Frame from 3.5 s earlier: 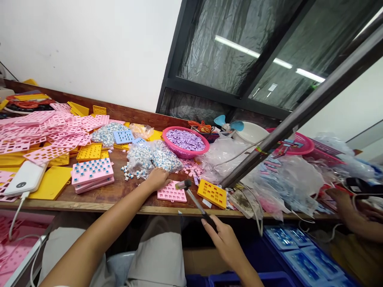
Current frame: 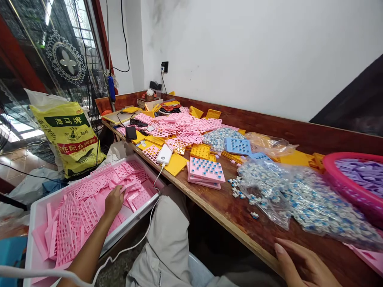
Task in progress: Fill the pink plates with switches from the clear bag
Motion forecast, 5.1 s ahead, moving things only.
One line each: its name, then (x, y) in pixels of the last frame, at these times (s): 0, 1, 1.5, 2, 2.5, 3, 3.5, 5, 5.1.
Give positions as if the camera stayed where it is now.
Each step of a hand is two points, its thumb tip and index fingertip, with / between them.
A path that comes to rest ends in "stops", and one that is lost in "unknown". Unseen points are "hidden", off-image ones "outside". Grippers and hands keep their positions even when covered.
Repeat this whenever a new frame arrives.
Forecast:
pink plate with square holes: hidden hidden (138, 194) (160, 182) (338, 244) (335, 270) (320, 262) (315, 261) (314, 260)
pink base tray: hidden (127, 200) (221, 215) (328, 264) outside (328, 286) hidden hidden hidden
left hand: (122, 192)/(123, 188) (126, 193)/(130, 190) (138, 186)/(139, 180) (152, 187)/(153, 174) outside (297, 265)/(342, 235) (296, 269)/(326, 237) (296, 273)/(318, 237) (295, 273)/(314, 236)
right hand: (277, 248)/(276, 240) (140, 200)/(135, 199) (236, 226)/(245, 211) (350, 281)/(372, 275) outside/(354, 261) (373, 269)/(349, 258) outside/(332, 249) outside/(323, 245) outside/(316, 240)

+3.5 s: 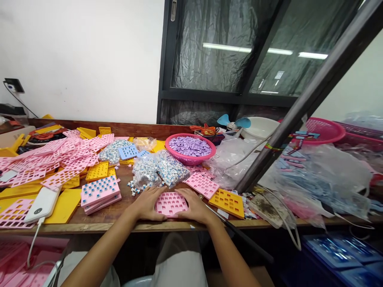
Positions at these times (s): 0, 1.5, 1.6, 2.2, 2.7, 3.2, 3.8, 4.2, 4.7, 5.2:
small hammer with black handle: (235, 229) hidden hidden hidden (226, 225) (214, 219) (228, 225) (229, 229) (227, 234) (214, 236)
left hand: (166, 219)/(168, 187) (164, 222)/(167, 190) (163, 223)/(166, 191) (165, 220)/(167, 195) (178, 217)/(176, 200) unknown
right hand: (176, 218)/(174, 191) (183, 218)/(171, 192) (179, 220)/(169, 192) (167, 224)/(164, 196) (241, 241)/(240, 236) (225, 231)/(220, 222) (235, 240)/(229, 228) (239, 245)/(231, 233) (238, 251)/(231, 238) (230, 256)/(222, 243)

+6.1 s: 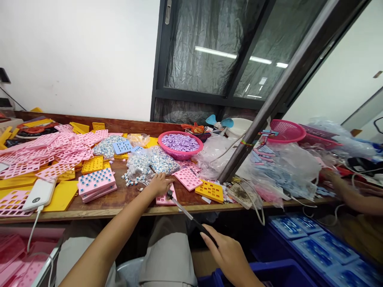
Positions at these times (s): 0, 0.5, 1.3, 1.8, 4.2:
small hammer with black handle: (191, 218) (191, 221) (191, 216) (214, 218) hidden
pink plate with square holes: (166, 194) (168, 193) (168, 193) (172, 187) hidden
left hand: (171, 185)/(174, 180) (171, 182)/(167, 180) (169, 182)/(164, 179) (173, 197)/(172, 177) outside
right hand: (206, 235)/(200, 226) (206, 237)/(201, 228) (203, 231)/(200, 224) (229, 231)/(229, 224) unknown

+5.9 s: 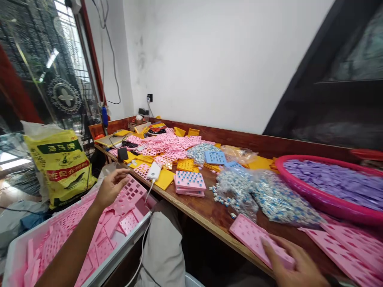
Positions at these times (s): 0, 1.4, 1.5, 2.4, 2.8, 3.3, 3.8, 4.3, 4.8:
pink plate with square holes: (127, 194) (265, 246) (263, 244) (258, 242) (290, 257) (289, 257) (289, 257) (286, 252) (279, 244)
pink base tray: (260, 241) (263, 260) (262, 259) hidden hidden hidden hidden hidden hidden
left hand: (129, 179)/(128, 172) (257, 264)/(262, 226) (257, 263)/(261, 225) (255, 261)/(260, 228) (281, 268)/(279, 239) (285, 262)/(281, 242) (284, 261)/(278, 239) (283, 257)/(277, 238) (267, 239)/(272, 231)
right hand: (263, 242)/(266, 238) (271, 275)/(267, 233) (271, 275)/(265, 233) (258, 266)/(257, 230) outside outside outside outside outside

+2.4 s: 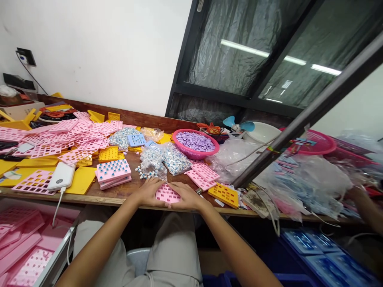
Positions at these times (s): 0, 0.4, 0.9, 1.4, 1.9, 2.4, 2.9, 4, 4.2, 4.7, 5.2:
small hammer with black handle: hidden (219, 214) (211, 195) (214, 208) (219, 218) (205, 214) (218, 215) (218, 217) (200, 223) (214, 216) (210, 212)
pink plate with square holes: (168, 194) (181, 192) (181, 192) (181, 192) (180, 190) (177, 187) (178, 189) (178, 192) (178, 190) (181, 192) (181, 192)
left hand: (167, 208)/(168, 183) (178, 202)/(177, 184) (180, 196)/(178, 185) (179, 196)/(176, 184) (179, 194)/(176, 183) (172, 188)/(173, 181) (180, 180)/(175, 177) (182, 180)/(183, 179) (182, 180)/(181, 178) (180, 179)/(176, 177) (180, 180)/(176, 178)
right hand: (169, 209)/(167, 186) (226, 228)/(233, 229) (221, 207)/(218, 212) (226, 218)/(225, 222) (233, 234)/(232, 238) (217, 229)/(217, 233) (225, 231)/(219, 234) (223, 233)/(217, 237) (210, 237)/(211, 245) (218, 229)/(212, 231) (211, 225)/(212, 234)

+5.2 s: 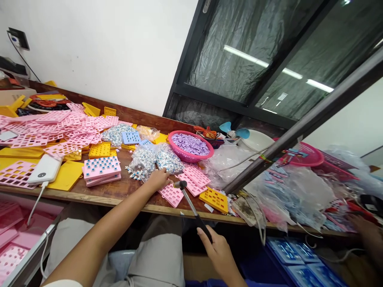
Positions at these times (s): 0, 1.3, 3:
pink plate with square holes: (171, 193) (197, 190) hidden
left hand: (171, 180)/(167, 178) (167, 195)/(177, 184) unknown
right hand: (197, 228)/(197, 237) (205, 193)/(202, 193) (139, 185)/(145, 181)

